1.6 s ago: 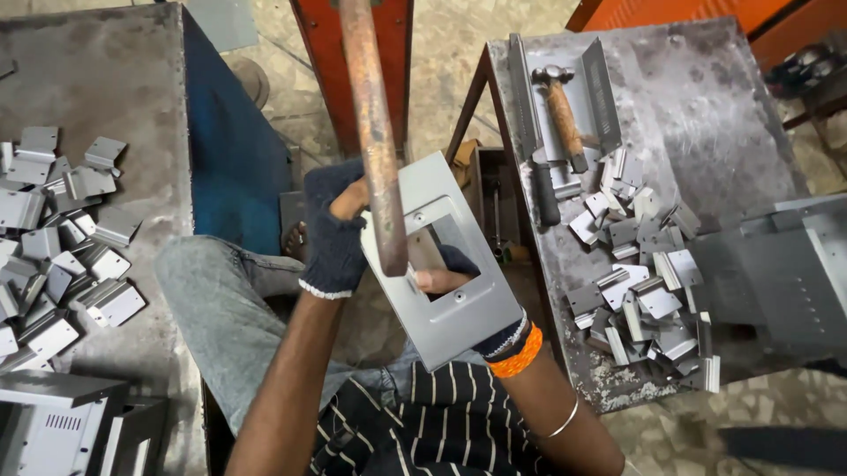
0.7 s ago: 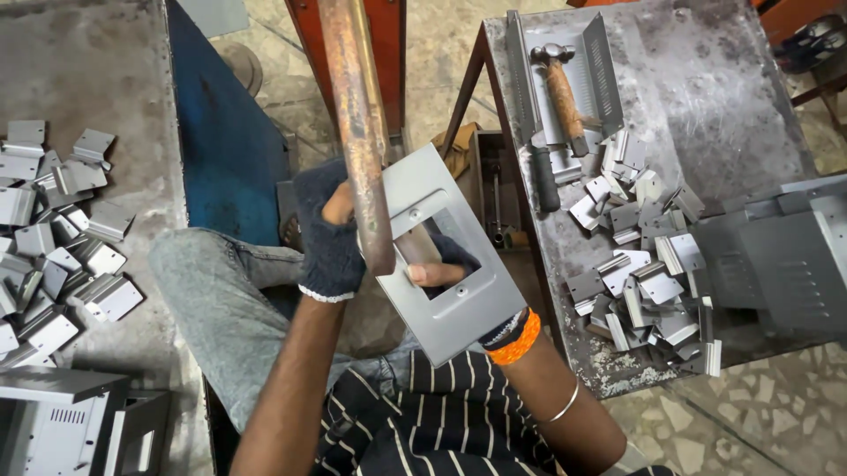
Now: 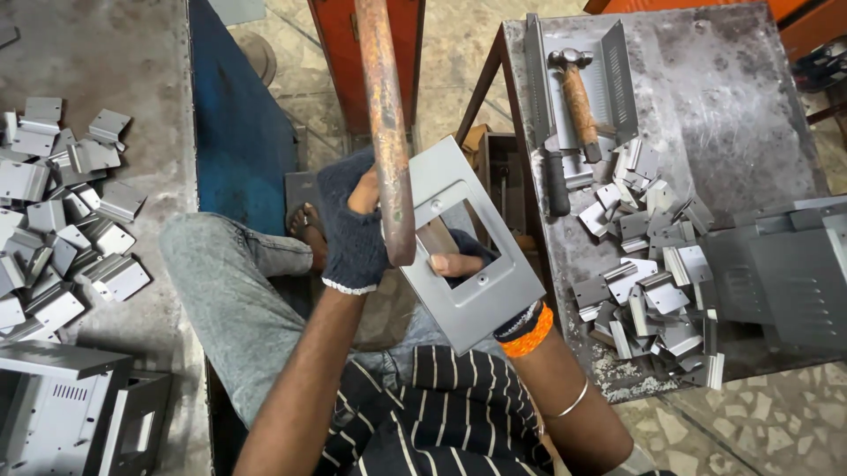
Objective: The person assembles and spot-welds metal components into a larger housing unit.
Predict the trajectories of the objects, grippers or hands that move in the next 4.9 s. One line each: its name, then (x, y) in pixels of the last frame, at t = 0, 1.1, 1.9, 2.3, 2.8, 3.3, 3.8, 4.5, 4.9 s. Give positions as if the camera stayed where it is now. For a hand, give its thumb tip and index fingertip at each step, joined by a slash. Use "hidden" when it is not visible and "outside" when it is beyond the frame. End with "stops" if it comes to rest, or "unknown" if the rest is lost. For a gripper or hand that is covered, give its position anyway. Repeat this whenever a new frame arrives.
gray sheet-metal housing with window: (457, 245) (461, 236) (387, 218) (381, 199) (387, 198) (407, 193) (401, 202) (470, 304) (234, 429)
left hand: (402, 180)/(399, 180) (376, 161)/(372, 194) (411, 304)/(390, 249) (412, 282)/(389, 245) (395, 272)/(392, 250) (406, 263)/(381, 218) (407, 267)/(375, 226) (376, 271)/(385, 273) (89, 442)/(144, 458)
right hand: (438, 260)/(432, 232) (469, 229)/(448, 218) (458, 197)/(430, 185) (452, 191)/(433, 177) (460, 182)/(431, 179) (475, 165)/(447, 165) (472, 178)/(448, 170) (544, 262)/(531, 261) (312, 391)/(315, 372)

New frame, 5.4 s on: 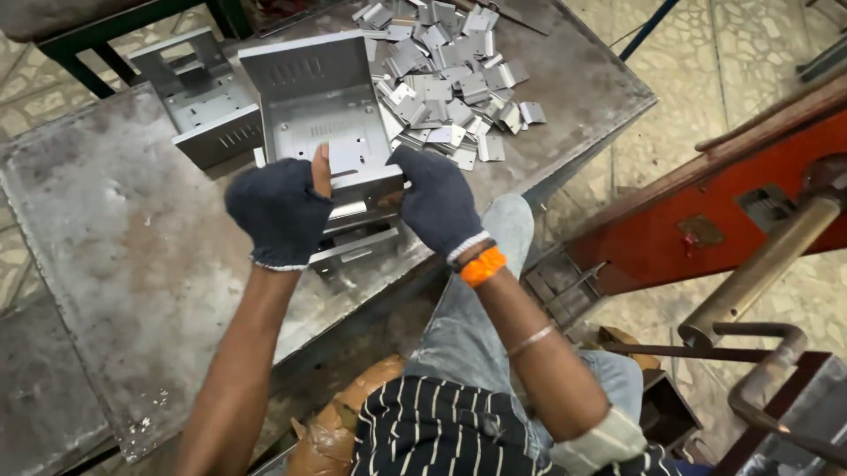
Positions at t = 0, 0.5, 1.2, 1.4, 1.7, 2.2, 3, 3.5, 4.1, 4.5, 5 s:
gray sheet-metal housing with window: (322, 132) (329, 167) (343, 166) (344, 165) (339, 170) (334, 167) (334, 168) (338, 172) (315, 169) (315, 169) hidden
left hand: (328, 147)/(308, 193) (343, 203)/(334, 234) (361, 204)/(351, 230) (361, 206)/(353, 227) (283, 187)/(251, 175) (283, 195)/(278, 194) (291, 239)/(289, 234) (305, 248)/(294, 247) (298, 258)/(309, 265) (509, 236)/(510, 226) outside
right hand: (381, 198)/(392, 165) (397, 223)/(397, 207) (410, 226)/(411, 206) (406, 225)/(408, 202) (404, 223)/(386, 201) (402, 212)/(384, 199) (403, 235)/(400, 210) (410, 236)/(408, 215) (444, 222)/(444, 183) (546, 285)/(562, 257) outside

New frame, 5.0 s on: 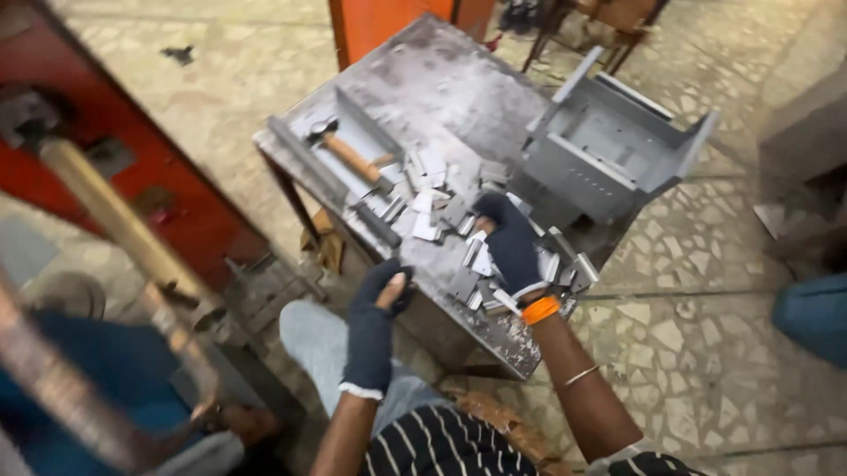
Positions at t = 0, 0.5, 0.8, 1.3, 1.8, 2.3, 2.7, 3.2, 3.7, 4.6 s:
gray sheet-metal housing with window: (615, 139) (632, 140) (642, 127) (527, 133) (295, 359) (286, 350) (321, 330) (313, 332) (303, 333) (295, 340)
left hand: (396, 279)/(401, 266) (528, 165)/(528, 158) (512, 148)/(510, 141) (414, 145)/(434, 137) (194, 421)/(244, 411) (202, 400)/(215, 379) (241, 383)/(248, 373) (236, 385)/(247, 372) (228, 392)/(248, 388) (205, 372)/(233, 370)
right hand: (482, 219)/(481, 205) (530, 126)/(548, 137) (565, 90)/(568, 108) (601, 99)/(592, 134) (346, 256)/(349, 282) (384, 244)/(374, 271) (440, 215)/(459, 177) (417, 230)/(423, 214) (448, 181)/(452, 185) (358, 251)/(340, 272)

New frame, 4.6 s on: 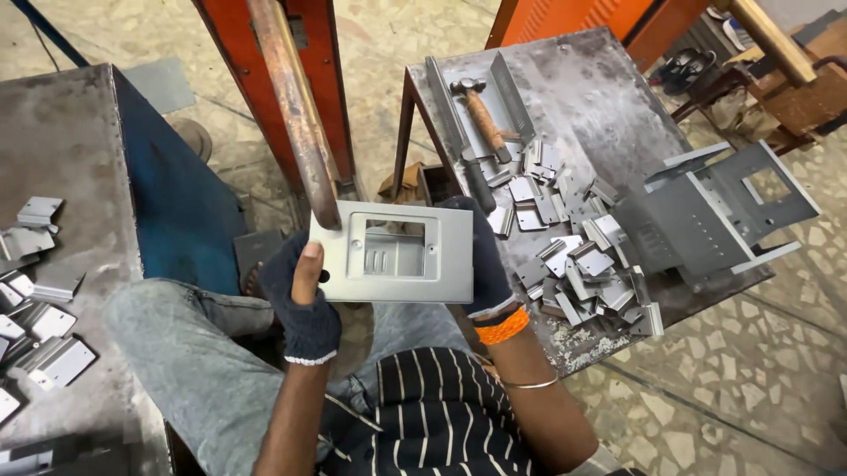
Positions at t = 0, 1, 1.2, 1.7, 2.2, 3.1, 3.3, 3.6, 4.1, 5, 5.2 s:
gray sheet-metal housing with window: (393, 253) (351, 247) (350, 243) (352, 241) (358, 248) (372, 238) (373, 238) (375, 239) (377, 236) (387, 243) (374, 214)
small bent metal bracket: hidden (400, 198) (414, 202) (402, 208) (366, 241) (355, 242) (355, 241) (355, 241) (362, 243) (368, 245) (363, 221)
left hand: (310, 242)/(325, 254) (256, 196)/(273, 202) (262, 187)/(277, 201) (263, 180)/(276, 199) (276, 181)/(283, 192) (285, 189)/(297, 207) (286, 189)/(302, 203) (311, 202)/(309, 204) (289, 184)/(310, 192) (306, 199)/(317, 204) (286, 163)/(299, 185)
right hand: (466, 206)/(443, 216) (408, 216)/(393, 219) (418, 209)/(402, 205) (397, 219)/(406, 176) (394, 243)/(375, 230) (360, 259)/(348, 233) (360, 259)/(349, 236) (360, 258)/(349, 234) (374, 271)/(370, 257) (371, 251)/(359, 240) (369, 242)/(353, 231)

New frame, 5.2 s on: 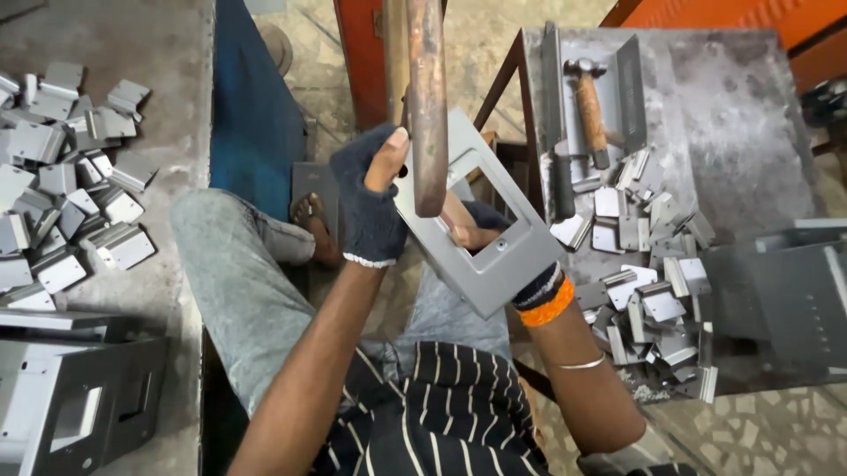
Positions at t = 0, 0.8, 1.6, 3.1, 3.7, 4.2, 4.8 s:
gray sheet-metal housing with window: (474, 214) (390, 187) (378, 199) (419, 273) (426, 250) (427, 268) (357, 423)
small bent metal bracket: (454, 214) (414, 194) hidden hidden hidden hidden hidden
left hand: (400, 138)/(404, 163) (439, 257)/(392, 172) (439, 260)/(421, 230) (433, 233)/(388, 140) (390, 193)/(379, 126) (382, 198)/(389, 132) (325, 318)/(353, 315)
right hand: (457, 241)/(439, 219) (485, 176)/(461, 170) (490, 186)/(458, 178) (561, 182)/(537, 174) (551, 186)/(525, 175) (568, 183)/(547, 157) (503, 302)/(496, 300)

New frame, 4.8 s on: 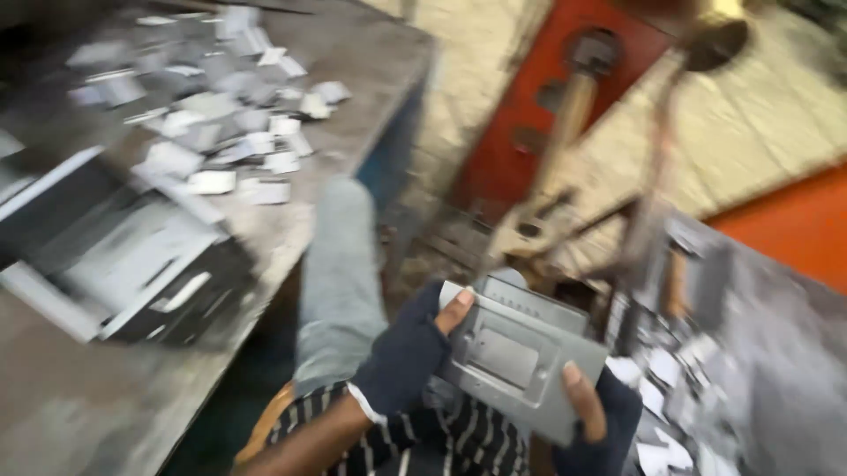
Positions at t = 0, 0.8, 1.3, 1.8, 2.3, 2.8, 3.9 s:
gray sheet-metal housing with window: (519, 357) (117, 186) (120, 223) (96, 222) (126, 216) (155, 196) hidden
left hand: (466, 295)/(469, 309) outside outside outside (64, 297)/(104, 293) unknown
right hand: (577, 368)/(562, 368) (193, 294)/(182, 218) (228, 186)/(227, 169) (219, 196)/(231, 174) (230, 204)/(249, 191) (407, 228)/(414, 207) outside

